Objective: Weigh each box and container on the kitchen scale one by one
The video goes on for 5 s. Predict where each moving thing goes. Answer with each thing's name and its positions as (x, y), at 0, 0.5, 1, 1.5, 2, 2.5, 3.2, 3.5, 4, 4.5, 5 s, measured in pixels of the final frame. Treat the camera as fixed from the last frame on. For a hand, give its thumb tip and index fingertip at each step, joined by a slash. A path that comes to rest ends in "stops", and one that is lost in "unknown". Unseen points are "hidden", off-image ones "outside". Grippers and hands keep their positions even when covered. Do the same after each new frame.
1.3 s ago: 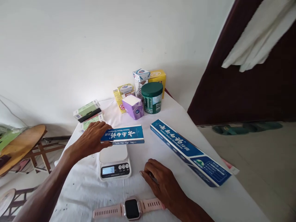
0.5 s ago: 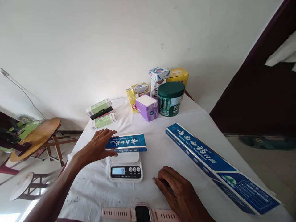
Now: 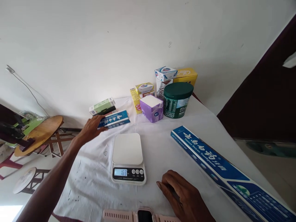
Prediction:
blue toothpaste box: (109, 121) (104, 115) (103, 117) stops
blue toothpaste box: (222, 175) (222, 175) (222, 175) (220, 171) (183, 144) (121, 145) (120, 147) (119, 146) (98, 111) stops
left hand: (106, 128)/(105, 118) (102, 119)/(102, 113) (117, 120)/(118, 111) (197, 161)/(222, 149) (168, 141)/(176, 134) (114, 151)/(116, 139) (117, 147)/(116, 129) (122, 159)/(124, 139) (101, 115)/(101, 107) (103, 113)/(101, 106) (159, 115)/(146, 96)

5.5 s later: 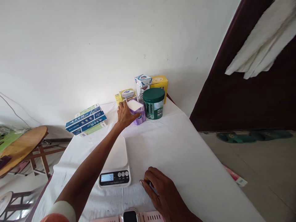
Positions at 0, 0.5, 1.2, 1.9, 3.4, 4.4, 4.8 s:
purple and white pack: (136, 112) (136, 116) (106, 146) (102, 145) (78, 135) stops
left hand: (140, 114)/(128, 101) (139, 118)/(126, 107) (110, 157)/(93, 129) (108, 155)/(84, 134) (99, 157)/(100, 148) (128, 105)/(115, 99) (132, 98)/(130, 90)
right hand: (145, 178)/(148, 189) (144, 178)/(148, 190) (140, 178)/(149, 190) (133, 152)/(134, 150) (136, 148)/(136, 147) (151, 148)/(149, 149) (151, 148)/(150, 150)

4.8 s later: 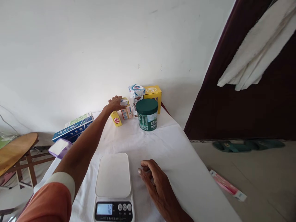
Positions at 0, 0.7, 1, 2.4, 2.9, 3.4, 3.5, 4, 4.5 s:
yellow and white soap box: (122, 102) (117, 166) (115, 185) (93, 141) (93, 142) stops
blue and white soap box: (137, 89) (137, 89) (137, 89) (137, 89) (137, 89) (136, 89) (132, 88) (112, 172) (113, 175)
left hand: (125, 108)/(123, 99) (120, 178)/(120, 154) (118, 206)/(119, 170) (94, 146)/(94, 138) (141, 95)/(130, 87) (141, 96)/(135, 84) (138, 96)/(129, 82) (116, 190)/(116, 156) (104, 176)/(103, 152)
right hand: (142, 168)/(141, 169) (140, 170)/(140, 168) (137, 170)/(139, 168) (139, 171)/(139, 171) (142, 171)/(140, 172) (144, 174)/(141, 172) (144, 173)/(141, 172) (141, 171)/(139, 171) (140, 172)/(139, 172)

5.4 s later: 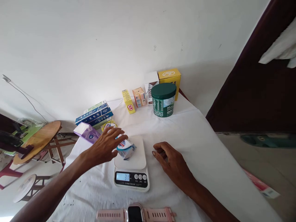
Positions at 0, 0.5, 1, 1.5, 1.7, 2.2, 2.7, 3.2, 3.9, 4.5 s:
blue and white soap box: (125, 148) (105, 120) stops
yellow snack box with red logo: (129, 102) (129, 102) (129, 102) (129, 102) (129, 102) (129, 100) (126, 103) (122, 137) (124, 139) (124, 139)
left hand: (115, 148)/(128, 139) (105, 126)/(104, 119) (106, 125)/(107, 115) (105, 141)/(105, 139) (111, 134)/(111, 132) (136, 99)/(122, 96) (123, 106)/(119, 107) (115, 147)/(112, 141) (93, 144)/(102, 141) (98, 152)/(101, 137)

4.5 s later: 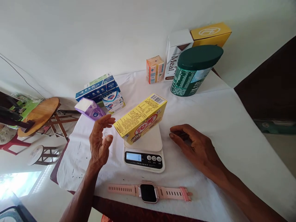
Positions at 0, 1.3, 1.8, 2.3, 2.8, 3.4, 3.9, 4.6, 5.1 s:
yellow snack box with red logo: (141, 119) (104, 118) (107, 113) (104, 112) stops
green lidded jar: (193, 70) (193, 70) (193, 70) (193, 70) (193, 68) (133, 114) (133, 123) (136, 122) (76, 148)
left hand: (110, 135)/(110, 116) (99, 122)/(90, 118) (100, 118)/(91, 110) (202, 83)/(171, 61) (212, 68)/(188, 58) (153, 125)/(125, 98) (148, 139)/(123, 111) (157, 135)/(128, 112) (91, 153)/(76, 148)
right hand: (171, 133)/(171, 132) (171, 134)/(171, 133) (175, 133)/(172, 134) (179, 133)/(177, 134) (179, 135)/(178, 135) (178, 134)/(176, 134) (177, 133)/(175, 134) (176, 133)/(173, 134) (172, 135)/(171, 133)

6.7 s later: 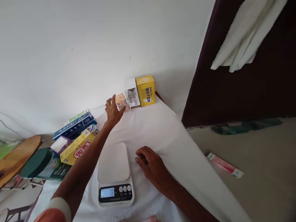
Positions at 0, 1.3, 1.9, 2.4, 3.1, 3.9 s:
orange wrapped pack: (121, 102) (118, 114) (103, 158) (102, 160) (96, 167) (59, 181)
left hand: (123, 107)/(114, 95) (118, 113)/(110, 110) (104, 162)/(95, 147) (92, 160)/(86, 141) (98, 174)/(88, 164) (62, 184)/(49, 188)

